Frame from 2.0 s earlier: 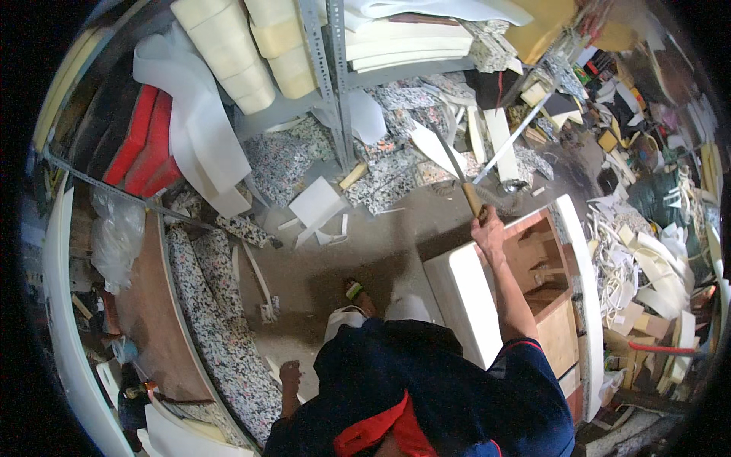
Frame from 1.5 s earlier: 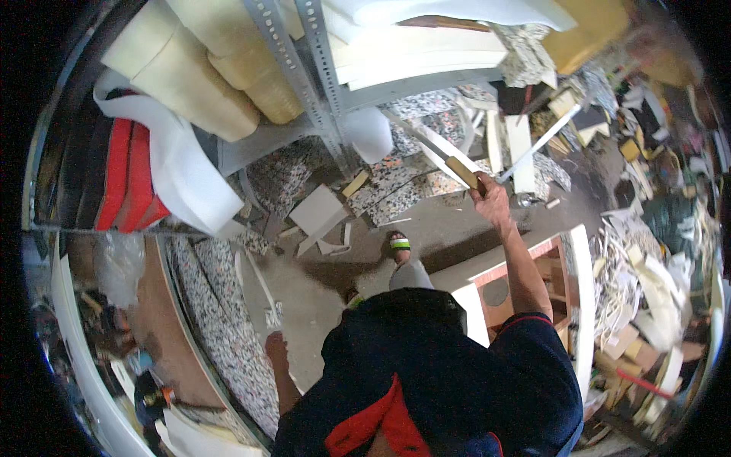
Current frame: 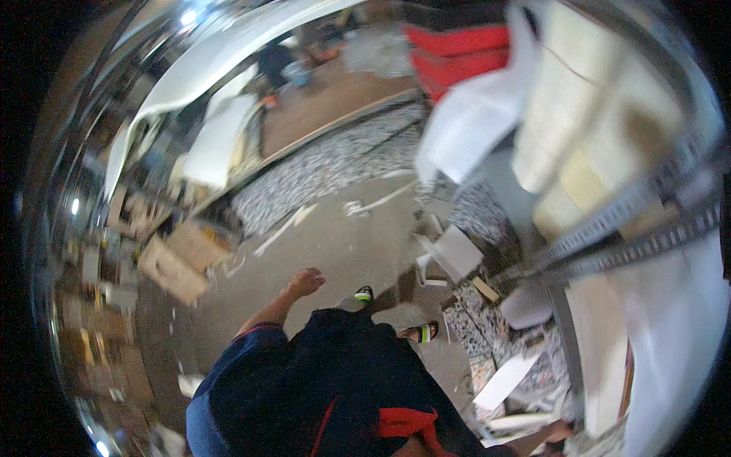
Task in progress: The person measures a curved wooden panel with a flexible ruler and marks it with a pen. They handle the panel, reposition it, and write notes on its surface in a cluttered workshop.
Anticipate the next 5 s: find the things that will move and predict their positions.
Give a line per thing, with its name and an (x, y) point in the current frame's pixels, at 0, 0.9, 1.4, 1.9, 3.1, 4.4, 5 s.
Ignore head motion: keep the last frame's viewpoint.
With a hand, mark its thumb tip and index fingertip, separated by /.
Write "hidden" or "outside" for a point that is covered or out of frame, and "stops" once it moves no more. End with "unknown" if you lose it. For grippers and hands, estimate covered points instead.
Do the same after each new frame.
plywood panel with large round hole: hidden (172, 273) (172, 273) (172, 273) (169, 276) (172, 280) (134, 302)
left hand: (320, 288)/(319, 281) (257, 350)/(259, 354) (284, 383)/(291, 387) (243, 359)/(250, 361) (189, 338)/(194, 339) (175, 319)/(182, 321) (183, 329)/(190, 329)
right hand: (575, 381)/(586, 385) (377, 241)/(385, 241) (298, 229)/(304, 230) (213, 232)/(217, 230) (159, 260)/(159, 253) (158, 272)/(159, 271) (121, 309)/(120, 307)

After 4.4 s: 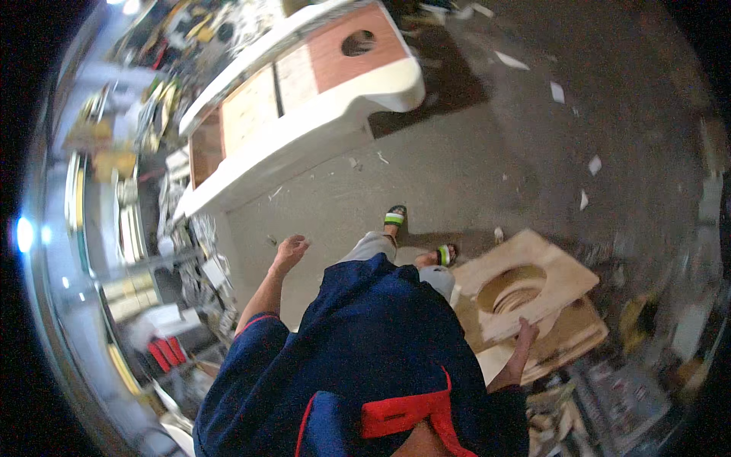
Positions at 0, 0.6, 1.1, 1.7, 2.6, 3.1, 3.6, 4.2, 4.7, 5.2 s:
plywood panel with large round hole: (514, 292) (556, 255) (428, 19) (380, 66) (346, 78) (350, 75) (351, 76) (350, 79) (345, 78) (338, 80)
left hand: (305, 243)/(301, 240) (361, 213)/(357, 214) (368, 74)/(380, 83) (281, 85)/(289, 101) (277, 88)/(280, 101) (283, 92)/(287, 102) (287, 93)/(285, 103) (290, 94)/(287, 103) (287, 99)/(283, 108) (283, 105)/(280, 114)
right hand: (522, 318)/(530, 318) (577, 233)/(594, 237) unknown

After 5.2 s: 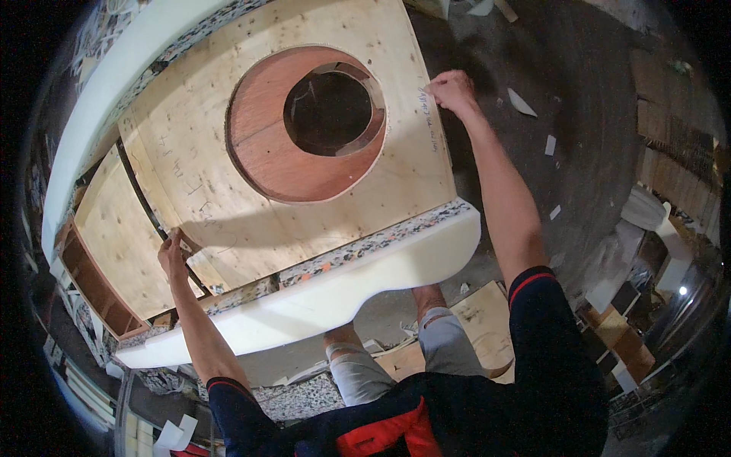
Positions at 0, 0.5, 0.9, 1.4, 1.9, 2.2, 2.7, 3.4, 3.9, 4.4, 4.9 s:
plywood panel with large round hole: (257, 143) (257, 147) (255, 147) (255, 151) (246, 148) (249, 148) (244, 144) (263, 148) (259, 150) stops
right hand: (426, 88)/(430, 88) (430, 84)/(432, 84) (429, 85)/(433, 87) (436, 88)/(436, 88) (499, 115)/(503, 113) (507, 142)/(508, 136) (401, 188)/(407, 146) (396, 207)/(399, 151) (358, 239)/(317, 204) (364, 236)/(328, 212) (363, 236)/(331, 213)

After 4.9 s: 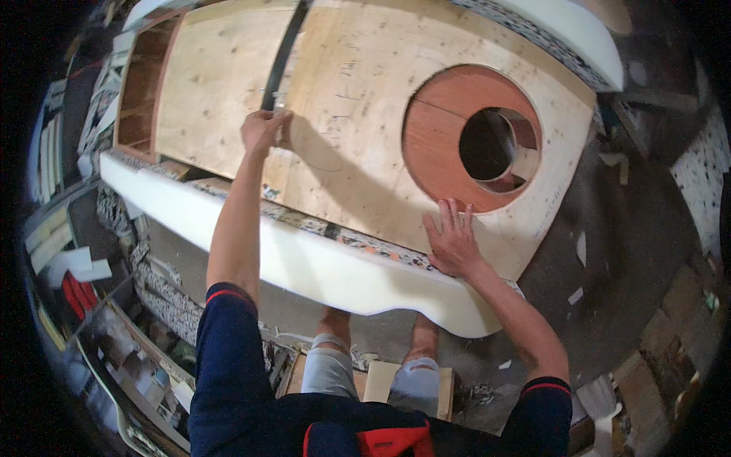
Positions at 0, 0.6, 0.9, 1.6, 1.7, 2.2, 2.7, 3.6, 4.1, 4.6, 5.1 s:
plywood panel with large round hole: (417, 123) (427, 125) (422, 129) (412, 154) (411, 154) (407, 164) (410, 129) (417, 118) (409, 124) (379, 122) (379, 121)
left hand: (288, 114)/(275, 121) (284, 112)/(271, 117) (283, 113)/(269, 116) (283, 112)/(269, 112) (284, 110)/(269, 112) (287, 109)/(274, 115) (293, 113)/(278, 122) (289, 116)/(277, 122) (295, 116)/(281, 124) (312, 114)/(292, 116) (305, 112)/(294, 116)
right hand: (432, 253)/(427, 215) (432, 239)/(430, 213) (432, 240)/(429, 210) (431, 244)/(427, 207) (432, 245)/(428, 208) (433, 242)/(429, 205) (435, 246)/(433, 207) (432, 251)/(430, 212) (434, 250)/(434, 211) (446, 254)/(447, 212) (447, 254)/(446, 212)

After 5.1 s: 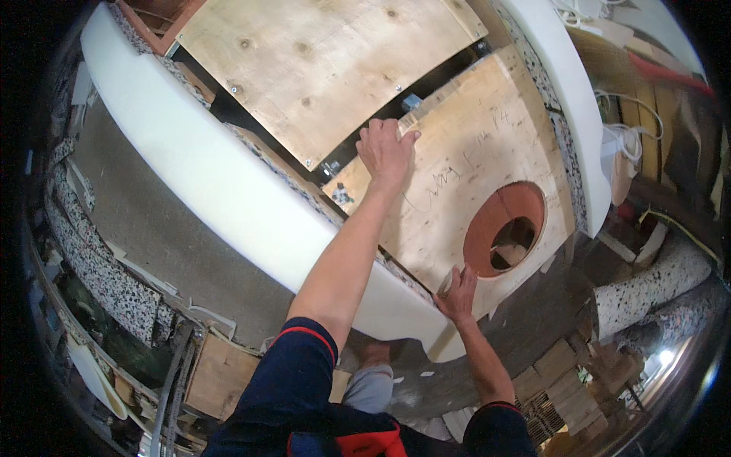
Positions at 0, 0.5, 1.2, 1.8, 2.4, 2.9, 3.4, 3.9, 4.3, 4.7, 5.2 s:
plywood panel with large round hole: (471, 192) (471, 193) (478, 197) (479, 174) (474, 185) (475, 194) (478, 198) (486, 188) stops
left hand: (416, 138)/(397, 130) (410, 138)/(389, 127) (381, 120)/(369, 121) (343, 76)/(334, 79) (366, 102)/(338, 92) (397, 146)/(378, 117) (395, 160)/(380, 126) (188, 299)/(182, 303) (235, 384)/(224, 345) outside outside
right hand: (437, 296)/(456, 268) (436, 295)/(455, 269) (438, 291)/(454, 267) (497, 283)/(495, 285) (498, 286)/(504, 287) (443, 287)/(477, 278) (444, 286)/(478, 275) (454, 292)/(458, 282) (313, 361)/(316, 340) outside (293, 383)/(305, 358)

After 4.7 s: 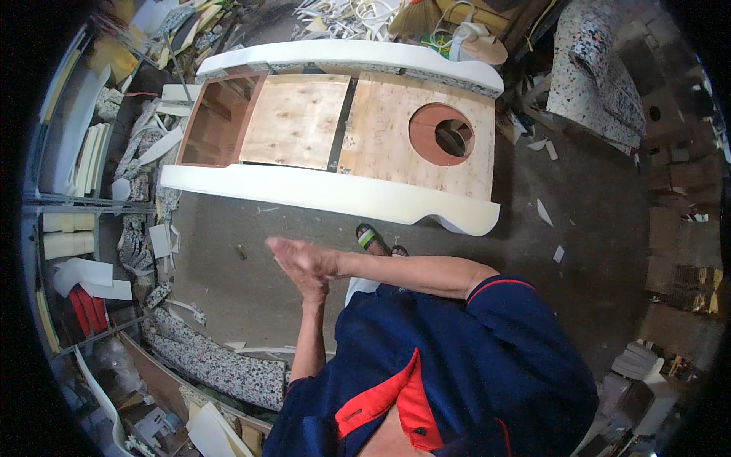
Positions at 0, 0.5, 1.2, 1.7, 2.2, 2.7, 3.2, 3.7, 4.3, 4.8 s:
small dark pen: hidden hidden hidden (374, 231) (334, 185) (269, 178) (229, 184) (199, 167) (180, 164) hidden
left hand: (296, 264)/(282, 239) (279, 300)/(292, 279) (262, 348)/(266, 350) (256, 348)/(256, 347) (283, 353)/(285, 358) (285, 347)/(287, 351) (173, 306)/(174, 310) (162, 284)/(163, 290) (111, 192)/(111, 192) (113, 99)/(110, 95)
right hand: (277, 250)/(267, 248) (350, 244)/(356, 234) (406, 275)/(415, 280) (370, 232)/(385, 230) (318, 186)/(328, 183) (265, 182)/(269, 179) (224, 187)/(231, 183) (194, 166)/(201, 166) (178, 166)/(182, 164) (184, 114)/(189, 116)

